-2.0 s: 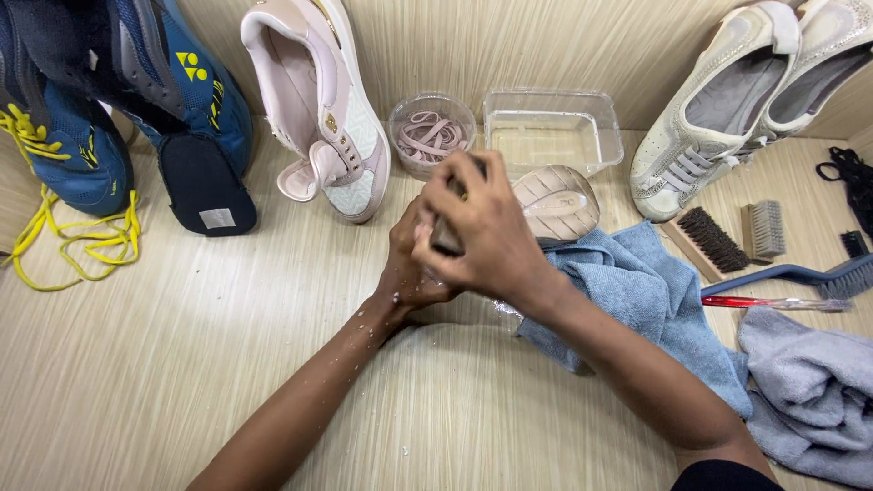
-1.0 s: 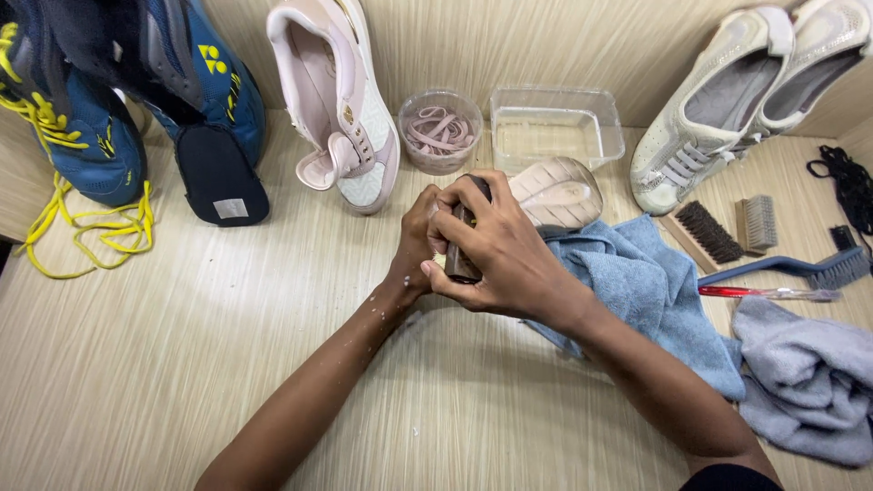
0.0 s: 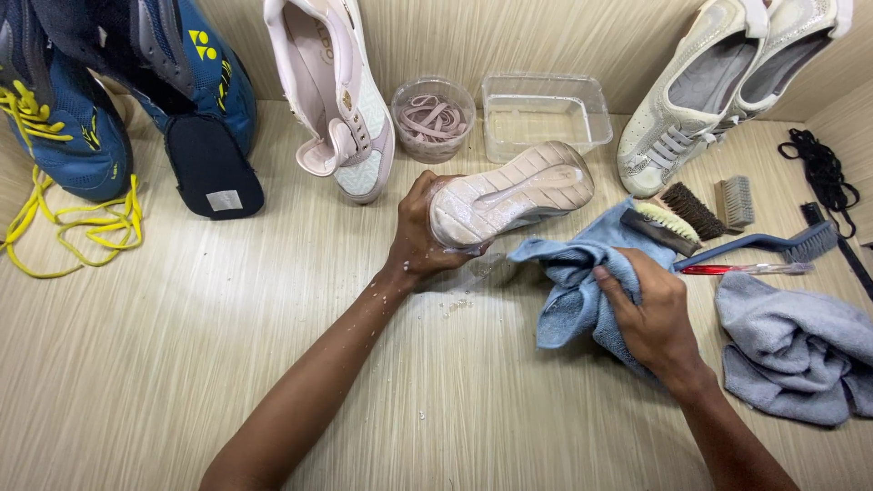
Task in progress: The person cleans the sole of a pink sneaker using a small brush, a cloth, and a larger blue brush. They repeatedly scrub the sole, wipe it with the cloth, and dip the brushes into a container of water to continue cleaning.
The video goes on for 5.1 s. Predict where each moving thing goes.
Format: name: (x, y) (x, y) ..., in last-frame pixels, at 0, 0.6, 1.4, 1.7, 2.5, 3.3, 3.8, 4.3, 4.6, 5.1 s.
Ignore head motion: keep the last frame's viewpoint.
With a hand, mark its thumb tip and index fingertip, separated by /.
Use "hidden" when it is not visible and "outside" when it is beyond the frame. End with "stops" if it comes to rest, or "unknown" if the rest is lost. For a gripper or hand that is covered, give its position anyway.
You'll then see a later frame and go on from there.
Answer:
pink sneaker with beige treaded sole: (510, 195) (520, 190) (508, 196) (520, 188) (516, 196) (515, 213) (504, 194) (516, 181) (507, 194) (507, 185)
small brush with yellow bristles: (663, 225) (663, 225) (663, 225) (663, 225) (663, 225) (663, 225) (663, 225) (663, 225) (663, 225) (582, 239)
blue microfiber cloth: (589, 289) (493, 253) (531, 239) (498, 232) (500, 263) (527, 291) (526, 281) (503, 267) (513, 287) (566, 304)
left hand: (489, 244)/(470, 182) (483, 245)/(467, 190) (478, 235)/(463, 192) (478, 240)/(457, 196) (483, 249)/(469, 195) (484, 252)/(484, 188) (471, 239)/(461, 173) (472, 241)/(463, 172) (480, 253)/(467, 177) (485, 232)/(456, 165)
right hand: (599, 262)/(605, 247) (474, 259)/(459, 209) (466, 217)/(470, 167) (433, 265)/(412, 228) (484, 272)/(459, 224) (500, 312)/(481, 268) (512, 283)/(495, 244) (467, 230)/(461, 189) (480, 298)/(462, 271) (582, 243)/(573, 221)

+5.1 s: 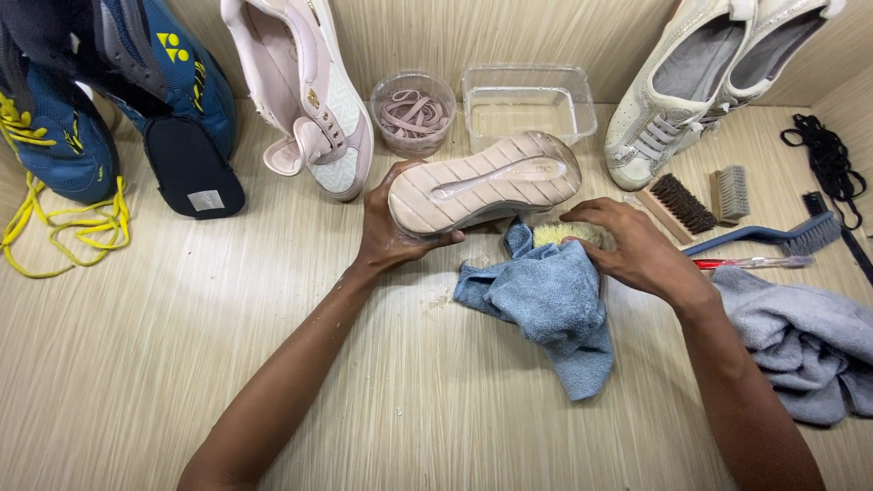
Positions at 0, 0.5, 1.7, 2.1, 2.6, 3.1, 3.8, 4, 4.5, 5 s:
small brush with yellow bristles: (565, 237) (577, 230) (589, 230) stops
long-handled blue brush: (761, 236) (761, 236) outside (626, 119) (591, 127) (600, 122) (607, 103) (564, 156) (526, 214) (509, 241)
left hand: (464, 232)/(432, 165) (471, 231)/(442, 172) (463, 234)/(441, 172) (473, 239)/(449, 177) (471, 235)/(449, 176) (471, 239)/(447, 176) (469, 236)/(442, 170) (468, 235)/(443, 169) (474, 229)/(433, 165) (468, 236)/(434, 172)
right hand: (566, 242)/(558, 219) (579, 256)/(578, 216) (867, 232)/outside (635, 160)/(644, 122) (587, 154)/(586, 117) (596, 166)/(598, 112) (620, 139)/(618, 119) (622, 193)/(587, 154) (532, 233)/(554, 229) (519, 259)/(515, 223)

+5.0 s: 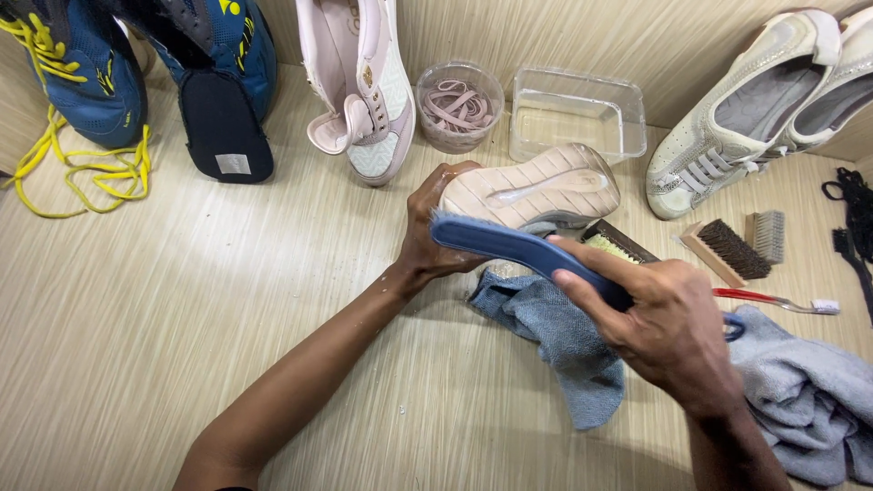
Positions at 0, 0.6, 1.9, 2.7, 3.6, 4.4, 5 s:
pink sneaker with beige treaded sole: (527, 194) (528, 192) (532, 192) (537, 205) (546, 198) (546, 197) (545, 212)
long-handled blue brush: (559, 262) (562, 281) (540, 273) (538, 316) (527, 269) (511, 266) (523, 288)
left hand: (508, 247)/(481, 174) (511, 240)/(485, 177) (501, 236)/(481, 190) (513, 259)/(497, 197) (517, 249)/(493, 207) (503, 226)/(482, 183) (521, 248)/(512, 198)
right hand: (561, 280)/(560, 242) (566, 280)/(624, 311) (489, 238)/(479, 160) (492, 296)/(489, 217) (483, 226)/(482, 147) (459, 225)/(459, 144) (473, 254)/(473, 180)

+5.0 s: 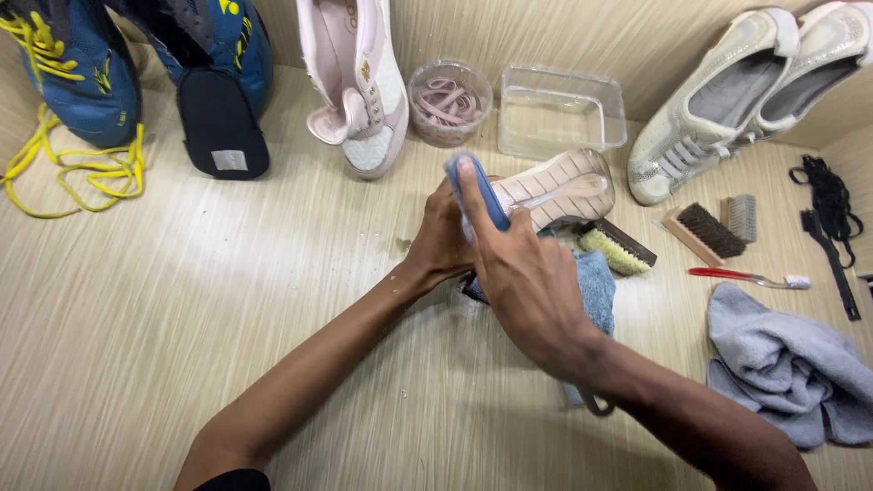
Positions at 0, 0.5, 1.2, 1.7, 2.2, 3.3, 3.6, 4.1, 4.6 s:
pink sneaker with beige treaded sole: (536, 195) (538, 185) (537, 186) (534, 186) (543, 186) (544, 198) (552, 189) (510, 216) (542, 196)
long-handled blue brush: (518, 266) (521, 247) (514, 233) (585, 274) (561, 261) (590, 212) (574, 221) (597, 191) (530, 160)
left hand: (514, 231)/(504, 183) (504, 219)/(493, 187) (501, 215)/(471, 202) (485, 237)/(480, 176) (509, 247)/(499, 190) (506, 241)/(507, 185) (516, 239)/(494, 209) (507, 240)/(494, 190) (494, 228)/(499, 193)
right hand: (470, 236)/(467, 165) (490, 228)/(477, 148) (491, 215)/(461, 155) (545, 271)/(503, 244) (506, 256)/(462, 235) (522, 209)/(484, 177) (522, 220)/(449, 201) (545, 201)/(507, 152) (494, 237)/(451, 182)

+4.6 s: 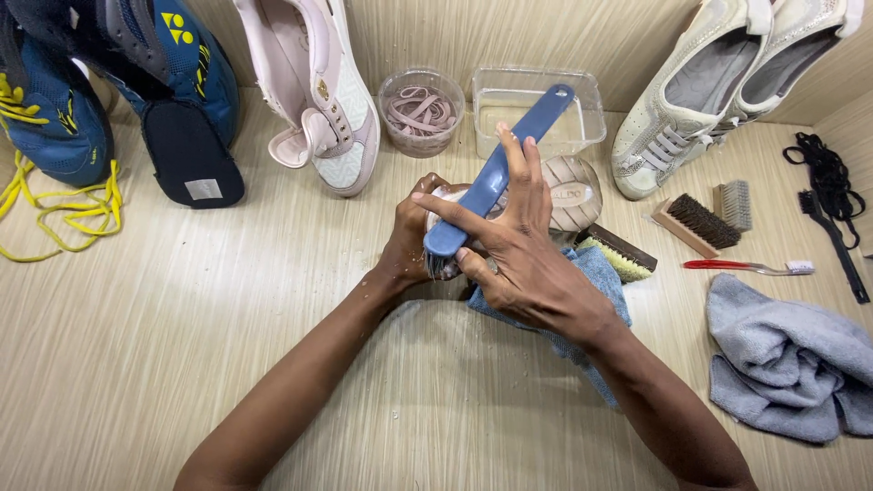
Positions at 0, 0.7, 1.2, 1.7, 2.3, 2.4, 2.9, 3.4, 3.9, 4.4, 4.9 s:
pink sneaker with beige treaded sole: (518, 205) (516, 217) (493, 218) (513, 212) (531, 204) (512, 215) (517, 209) (526, 211) (506, 222) (541, 207) (528, 190)
long-handled blue brush: (496, 172) (522, 170) (553, 159) (486, 135) (468, 135) (504, 122) (543, 122) (542, 132) (578, 115) (532, 131) (519, 122)
left hand: (471, 242)/(475, 205) (481, 253)/(478, 195) (482, 245)/(473, 195) (482, 265)/(468, 216) (472, 250)/(459, 220) (485, 256)/(471, 211) (479, 244)/(470, 211) (482, 247)/(469, 215) (490, 244)/(480, 215) (478, 248)/(464, 223) (482, 237)/(459, 205)
right hand: (466, 253)/(418, 200) (453, 245)/(486, 179) (507, 176)/(558, 142) (473, 117)/(473, 178) (414, 160)/(450, 212) (472, 110)/(498, 158) (505, 108)/(516, 169) (498, 124)/(509, 172) (554, 94)/(561, 133) (474, 135)/(494, 182) (494, 91)/(512, 136)

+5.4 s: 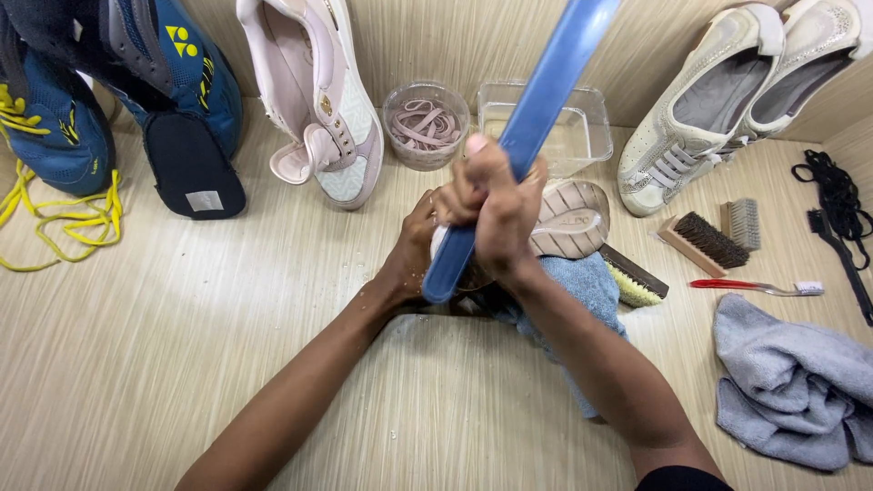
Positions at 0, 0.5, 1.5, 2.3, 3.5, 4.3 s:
pink sneaker with beige treaded sole: (539, 225) (520, 229) (535, 235) (536, 233) (512, 241) (526, 234)
long-handled blue brush: (518, 143) (561, 148) (515, 139) (487, 158) (587, 129) (773, 248)
left hand: (482, 255)/(472, 233) (498, 266)/(488, 210) (497, 278)/(476, 245) (496, 273)/(480, 240) (498, 276)/(483, 235) (494, 277)/(493, 207)
right hand: (462, 147)/(488, 193) (533, 124)/(542, 162) (480, 144)/(510, 191) (450, 169)/(472, 214) (589, 90)/(589, 133) (726, 261)/(756, 250)

